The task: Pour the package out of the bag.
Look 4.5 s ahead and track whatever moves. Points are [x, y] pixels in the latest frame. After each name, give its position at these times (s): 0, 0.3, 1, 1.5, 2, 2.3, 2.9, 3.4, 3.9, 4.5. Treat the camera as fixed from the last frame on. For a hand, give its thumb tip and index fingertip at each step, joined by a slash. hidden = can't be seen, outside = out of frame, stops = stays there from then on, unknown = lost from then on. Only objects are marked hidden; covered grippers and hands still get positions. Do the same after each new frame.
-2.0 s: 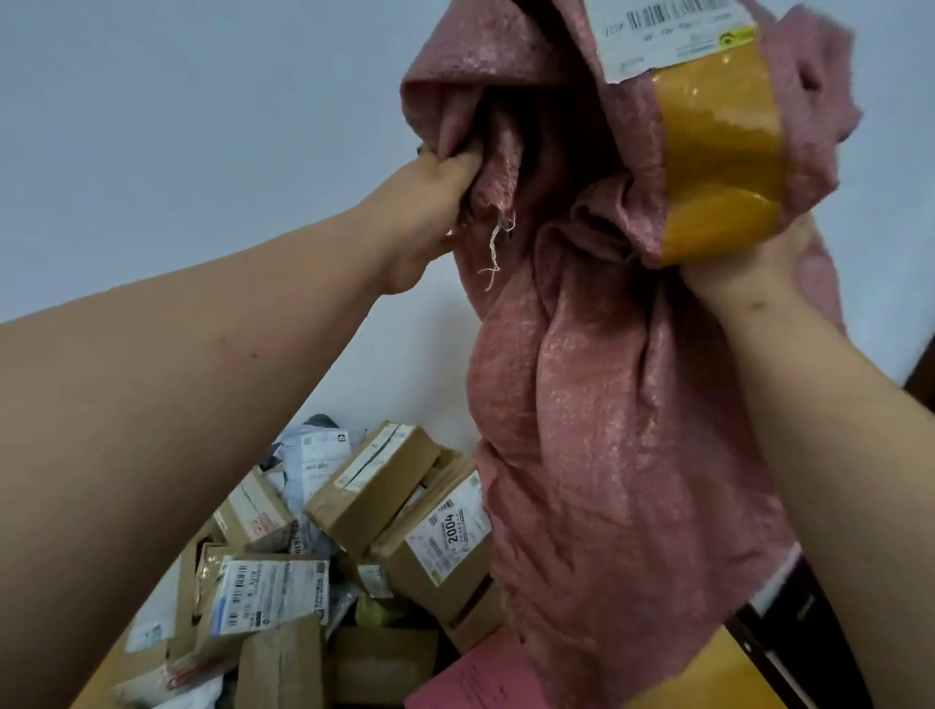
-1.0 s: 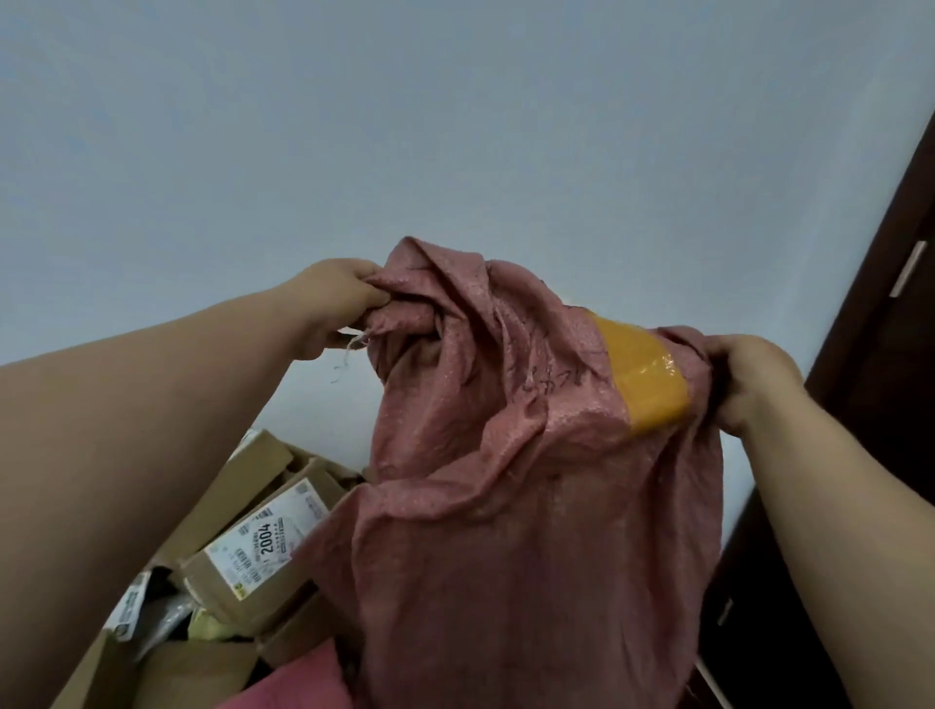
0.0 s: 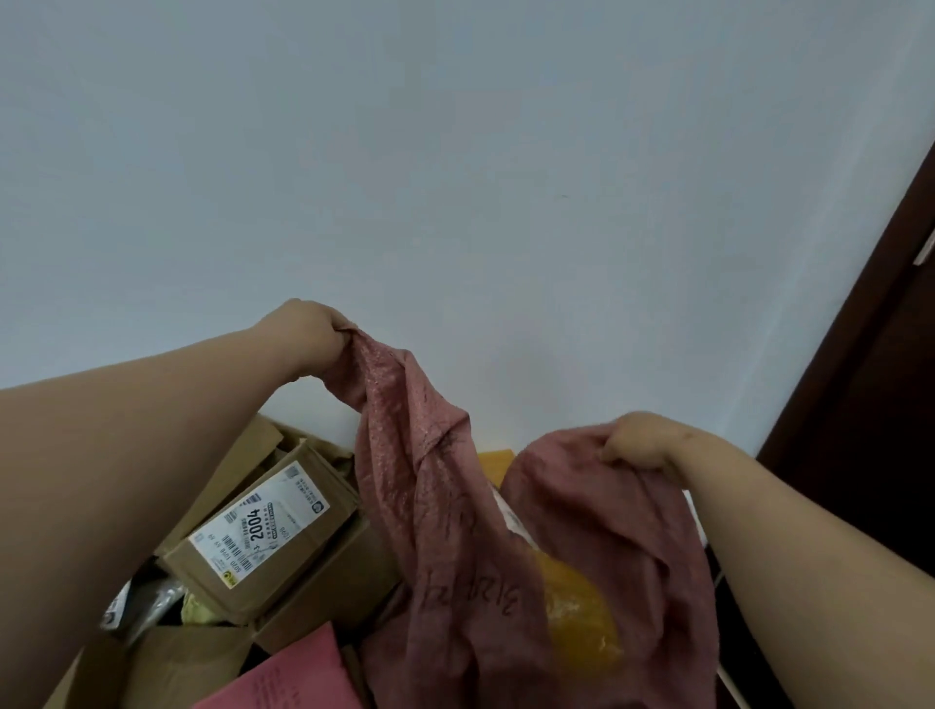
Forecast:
pink woven sack: [519, 563] [526, 494] [474, 526] [482, 506] [533, 413] [510, 473] [531, 498] [542, 496] [541, 485] [500, 518]
left hand: [341, 327]/[359, 332] [331, 350]/[364, 319] [409, 368]/[432, 373] [475, 289]/[494, 279] [492, 311]/[475, 239] [473, 343]/[473, 351] [498, 419]/[493, 319] [473, 348]/[477, 361] [527, 403]/[501, 289] [469, 376]/[471, 376]
right hand: [600, 457]/[589, 456] [594, 293]/[590, 241] [469, 428]/[459, 425] [423, 348]/[451, 317] [539, 227]/[509, 227] [490, 295]/[560, 208] [518, 358]/[512, 368] [492, 405]/[488, 327] [556, 320]/[553, 328] [484, 404]/[510, 295]

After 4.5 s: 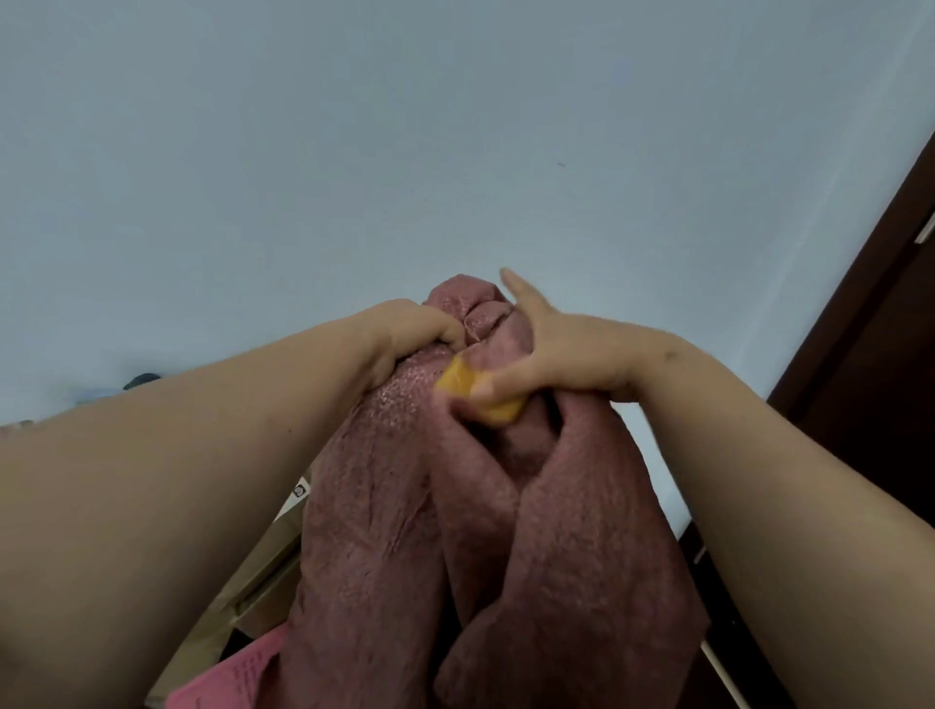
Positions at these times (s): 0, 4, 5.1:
pink woven sack: [489, 504] [403, 367] [494, 405]
left hand: [459, 355]/[460, 356] [391, 350]/[373, 351] [465, 381]/[432, 382]
right hand: [473, 386]/[502, 268] [547, 404]/[539, 419] [513, 396]/[528, 390]

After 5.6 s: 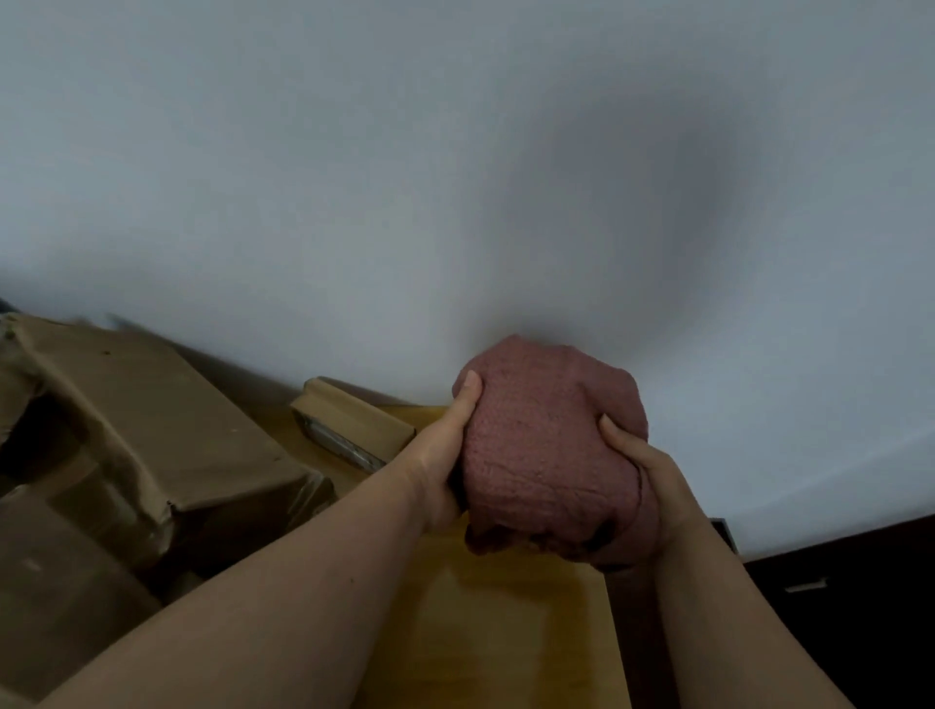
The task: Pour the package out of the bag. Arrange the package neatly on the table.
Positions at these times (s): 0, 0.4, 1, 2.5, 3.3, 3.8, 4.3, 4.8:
pink woven sack: [552, 446] [496, 451] [499, 451] [493, 436] [499, 438] [489, 453] stops
left hand: [486, 369]/[515, 416] [495, 453]/[426, 419] [506, 508]/[433, 419] [465, 426]/[418, 377] [438, 428]/[378, 393] [407, 419]/[360, 357] outside outside
right hand: [586, 426]/[562, 427] [530, 421]/[549, 416] [527, 504]/[594, 439] [564, 403]/[525, 412] [594, 446]/[627, 451] [441, 415]/[451, 397] outside outside

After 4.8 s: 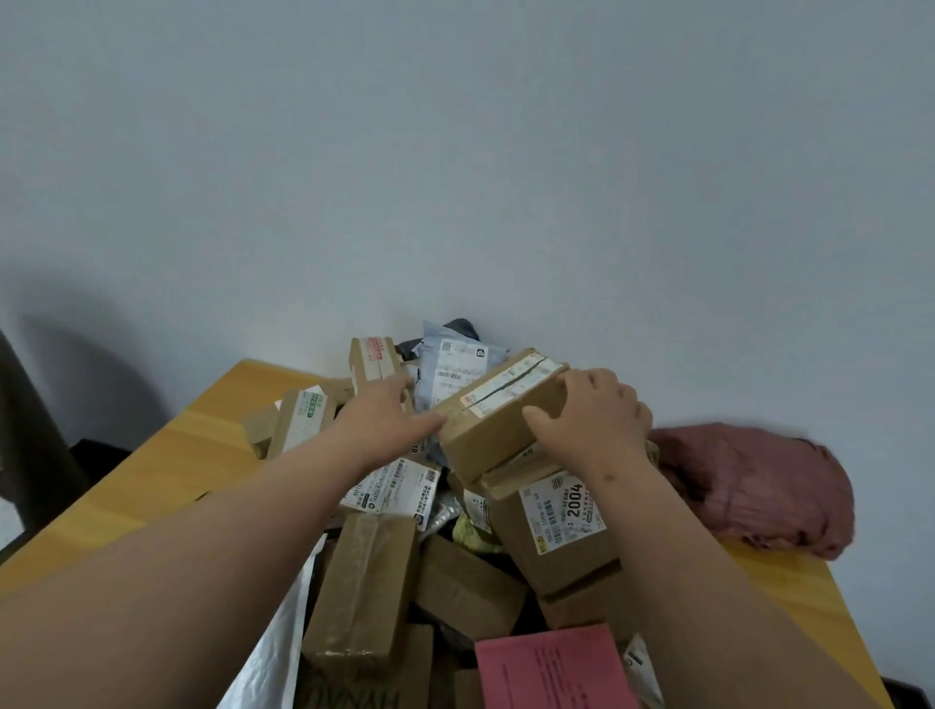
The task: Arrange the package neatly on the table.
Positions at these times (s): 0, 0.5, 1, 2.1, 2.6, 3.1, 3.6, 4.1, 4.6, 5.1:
cardboard box with 2004 label: [558, 519] [614, 493] [630, 475] [902, 696] [855, 663] [852, 620] [863, 615] stops
narrow cardboard box with split white label: [501, 409] [509, 416] [515, 399] [887, 589] [782, 581] [744, 580] [730, 587] stops
taped cardboard box with long white label: [592, 602] [592, 602] [592, 602] [592, 602] [592, 602] [592, 602] [639, 578] [745, 635] outside outside
left hand: [448, 412]/[414, 375] [497, 457]/[468, 390] [513, 434]/[468, 382] outside/[842, 529] [883, 654]/[758, 572] [790, 641]/[778, 576] [688, 568]/[618, 518] [752, 647]/[793, 616] [743, 703]/[716, 641] [616, 610]/[593, 560]
right hand: [526, 403]/[558, 378] [621, 446]/[695, 414] [657, 455]/[698, 462] [930, 687]/outside [879, 689]/outside [844, 675]/[829, 698] [710, 547]/[711, 573] [772, 636]/[792, 630] outside [791, 672]/[796, 642]

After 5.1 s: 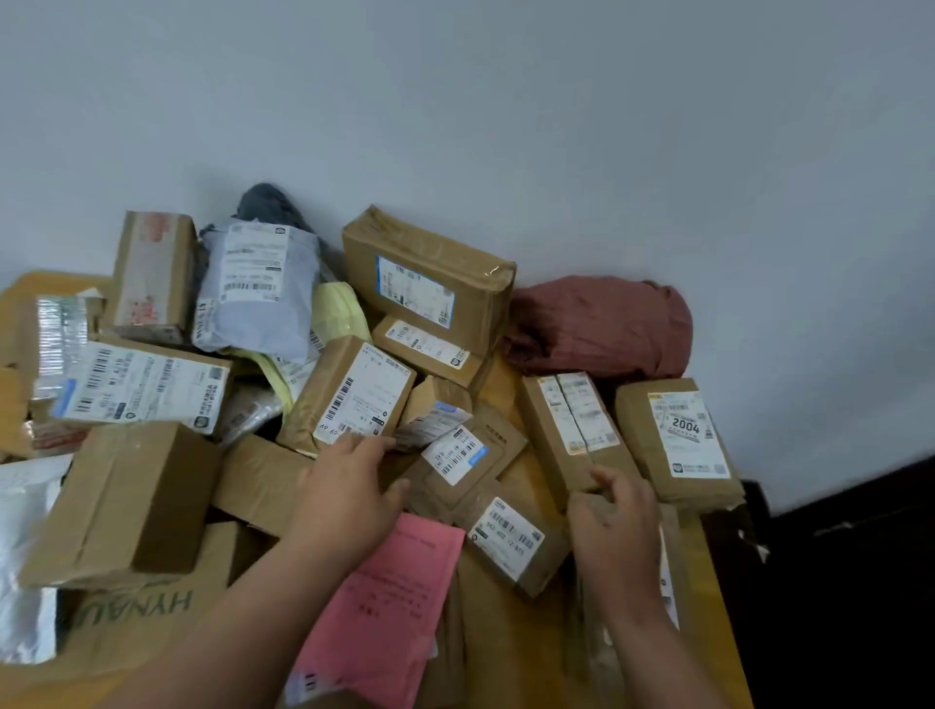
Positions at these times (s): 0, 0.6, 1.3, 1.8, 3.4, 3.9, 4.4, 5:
taped cardboard box with long white label: [628, 592] [584, 545] hidden hidden hidden hidden hidden hidden
small cardboard box with yellow-marked barcode label: [351, 398] [363, 394] [389, 298] [388, 276] hidden outside [2, 277] outside
large cardboard box with blue-bordered label: [427, 284] [427, 284] [433, 252] [479, 280] outside [7, 297] [15, 298] [20, 299]
left hand: [410, 474]/[396, 430] [344, 412]/[328, 382] [370, 294]/[340, 294] [347, 257]/[333, 261] unknown
right hand: [575, 497]/[584, 470] [346, 421]/[353, 429] [452, 291]/[483, 240] [493, 294]/[537, 266] outside outside outside/[15, 286] [1, 348]/[60, 296]

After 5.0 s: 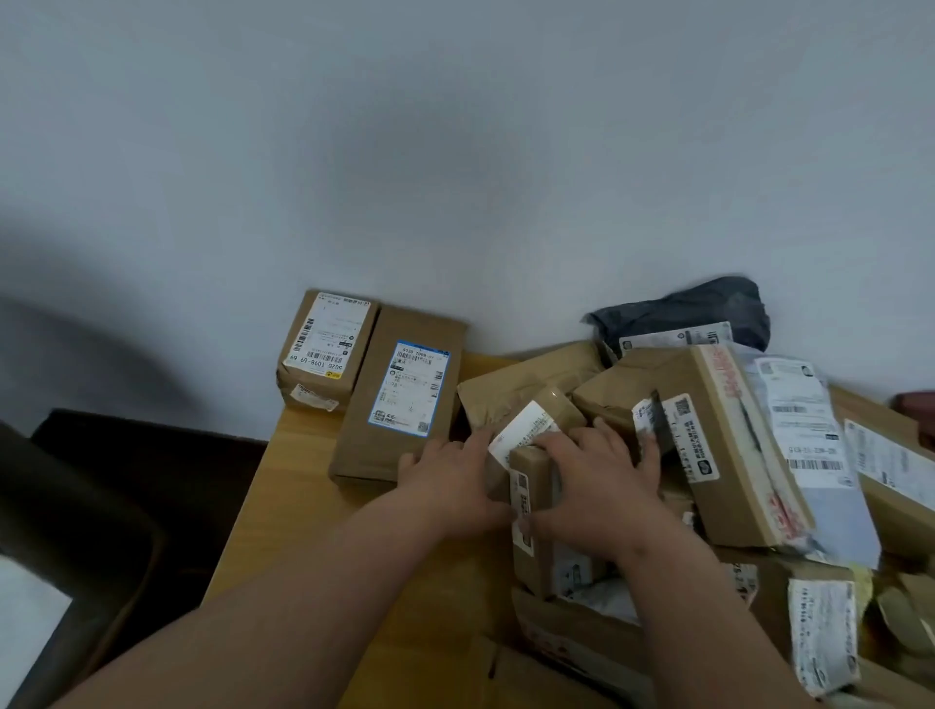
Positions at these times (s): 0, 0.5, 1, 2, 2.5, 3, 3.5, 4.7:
small slim cardboard box with white label: [529, 431] [291, 437] [270, 511] [281, 465] stops
small cardboard box with green-printed tape: [552, 519] [447, 507] [328, 564] [323, 548] [325, 519] stops
long cardboard box with red-printed tape: [726, 441] [726, 441] [726, 441] [726, 441] [726, 441] [798, 417] [896, 393] outside
small cardboard box with white label on its side: [617, 398] [617, 398] [617, 398] [617, 398] [617, 398] [617, 398] [663, 403] [723, 400]
left hand: [517, 506]/[494, 423] [290, 482]/[253, 455] [239, 543]/[225, 520] [248, 507]/[208, 480] [477, 473]/[463, 428] [615, 463]/[585, 398] [682, 431]/[627, 383] [548, 481]/[518, 385]
right hand: [518, 514]/[529, 424] [435, 478]/[470, 427] [291, 598]/[340, 504] [346, 565]/[344, 517] [533, 453]/[549, 415] [743, 435]/[764, 361] [833, 397]/[875, 320] [763, 362]/[752, 356]

